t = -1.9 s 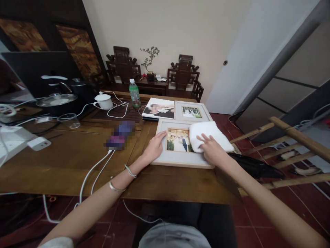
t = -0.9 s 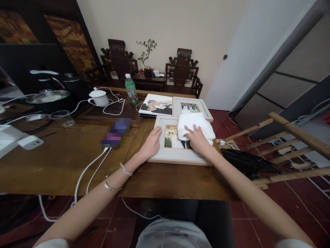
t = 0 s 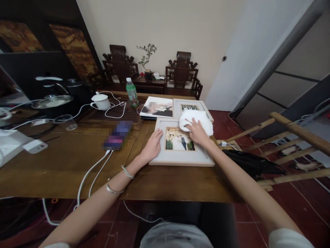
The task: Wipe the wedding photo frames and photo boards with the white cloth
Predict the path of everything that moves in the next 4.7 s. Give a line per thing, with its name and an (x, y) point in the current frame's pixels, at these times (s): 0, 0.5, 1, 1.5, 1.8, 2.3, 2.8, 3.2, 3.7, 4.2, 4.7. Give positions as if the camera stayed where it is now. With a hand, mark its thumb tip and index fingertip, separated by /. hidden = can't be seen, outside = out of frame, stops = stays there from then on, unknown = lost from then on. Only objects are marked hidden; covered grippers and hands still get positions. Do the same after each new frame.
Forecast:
white cloth: (196, 122) (194, 152) (195, 120) (194, 154) (194, 132) (192, 137) (193, 129) (184, 134) (178, 137) (197, 120) (214, 149)
left hand: (158, 140)/(165, 132) (159, 141)/(166, 132) (159, 140)/(166, 134) (158, 141)/(165, 134) (158, 141)/(165, 134) (158, 141)/(165, 134) (161, 140)/(165, 133) (164, 138)/(165, 132) (163, 134)/(163, 127) (161, 140)/(165, 133) (159, 142)/(166, 133)
right hand: (193, 133)/(184, 128) (202, 169)/(182, 170) (195, 131)/(183, 128) (198, 172)/(178, 169) (192, 144)/(180, 138) (191, 150)/(178, 148) (192, 142)/(178, 137) (185, 146)/(171, 145) (173, 150)/(164, 149) (191, 128)/(185, 127) (217, 165)/(202, 165)

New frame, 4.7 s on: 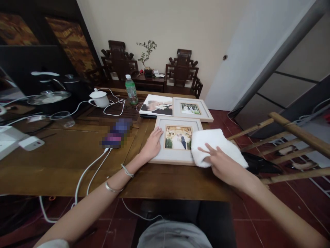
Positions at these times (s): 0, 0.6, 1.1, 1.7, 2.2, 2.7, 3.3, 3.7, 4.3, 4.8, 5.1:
white cloth: (214, 148) (188, 135) (194, 127) (191, 138) (193, 129) (189, 144) (191, 132) (179, 148) (183, 117) (212, 134) (209, 149)
left hand: (158, 140)/(166, 131) (161, 137)/(165, 132) (162, 137)/(164, 132) (162, 137)/(165, 132) (162, 137)/(165, 132) (163, 137)/(165, 132) (162, 138)/(165, 132) (162, 132)/(164, 129) (161, 138)/(165, 131) (158, 138)/(165, 132) (158, 138)/(164, 132)
right hand: (217, 164)/(201, 163) (190, 148)/(175, 143) (194, 139)/(182, 137) (194, 152)/(178, 146) (192, 143)/(180, 140) (195, 159)/(177, 156) (189, 146)/(177, 142) (180, 165)/(165, 163) (177, 129)/(172, 126) (211, 149)/(202, 148) (202, 164)/(193, 162)

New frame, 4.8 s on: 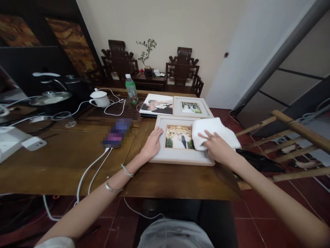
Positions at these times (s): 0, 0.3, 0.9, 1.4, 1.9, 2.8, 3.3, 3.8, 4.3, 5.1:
white cloth: (212, 134) (210, 149) (202, 145) (195, 121) (199, 145) (192, 131) (178, 134) (171, 117) (206, 118) (216, 149)
left hand: (158, 138)/(165, 132) (158, 138)/(165, 131) (160, 137)/(164, 132) (161, 137)/(165, 132) (161, 138)/(165, 132) (162, 137)/(165, 131) (164, 134)/(164, 125) (160, 140)/(168, 134) (158, 142)/(167, 134) (161, 136)/(166, 130)
right hand: (211, 148)/(203, 147) (203, 163)/(193, 161) (202, 162)/(191, 162) (196, 133)/(188, 133) (200, 160)/(189, 158) (190, 144)/(178, 141) (170, 146)/(163, 144) (168, 128)/(162, 125) (200, 126)/(194, 123) (221, 167)/(205, 167)

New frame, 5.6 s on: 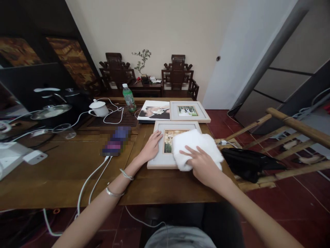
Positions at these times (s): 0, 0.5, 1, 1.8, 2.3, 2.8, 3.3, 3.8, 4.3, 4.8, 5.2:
white cloth: (195, 149) (202, 131) (200, 145) (191, 122) (188, 153) (180, 123) (187, 150) (200, 127) (196, 144) (190, 125) (187, 135)
left hand: (157, 142)/(164, 135) (157, 144)/(163, 134) (156, 144)/(163, 132) (156, 143)/(164, 134) (160, 139)/(163, 134) (162, 136)/(162, 130) (163, 138)/(163, 132) (164, 139)/(165, 135) (160, 140)/(163, 134) stops
right hand: (198, 167)/(185, 167) (205, 142)/(194, 137) (202, 160)/(191, 159) (188, 134)/(180, 130) (185, 168)/(174, 165) (173, 136)/(167, 133) (182, 166)/(174, 165) (200, 139)/(191, 137) (195, 159)/(183, 155) (188, 135)/(176, 132) (189, 147)/(174, 146)

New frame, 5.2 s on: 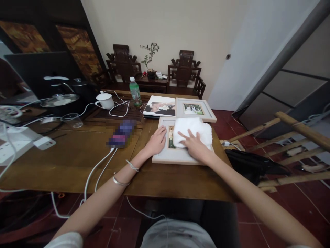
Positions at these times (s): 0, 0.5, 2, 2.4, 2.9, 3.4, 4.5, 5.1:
white cloth: (192, 133) (180, 133) (214, 133) (215, 134) (207, 152) (212, 149) (215, 155) (181, 133)
right hand: (193, 145)/(178, 143) (177, 144)/(167, 144) (215, 144)/(203, 144) (216, 147)/(204, 147) (198, 167)/(188, 162) (211, 167)/(195, 165) (215, 172)/(199, 172) (173, 143)/(166, 141)

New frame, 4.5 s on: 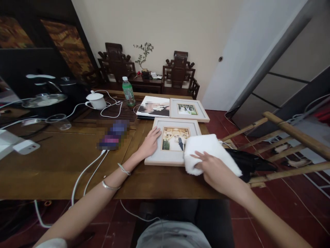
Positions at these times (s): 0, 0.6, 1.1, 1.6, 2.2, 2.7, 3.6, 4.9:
white cloth: (208, 154) (175, 133) (167, 119) (201, 120) (202, 149) (192, 127) (188, 120) (184, 148)
right hand: (208, 171)/(192, 171) (167, 143)/(160, 141) (164, 130)/(158, 130) (197, 128)/(190, 124) (210, 158)/(194, 155) (192, 140)/(182, 138) (186, 133)/(176, 129) (189, 160)/(173, 162)

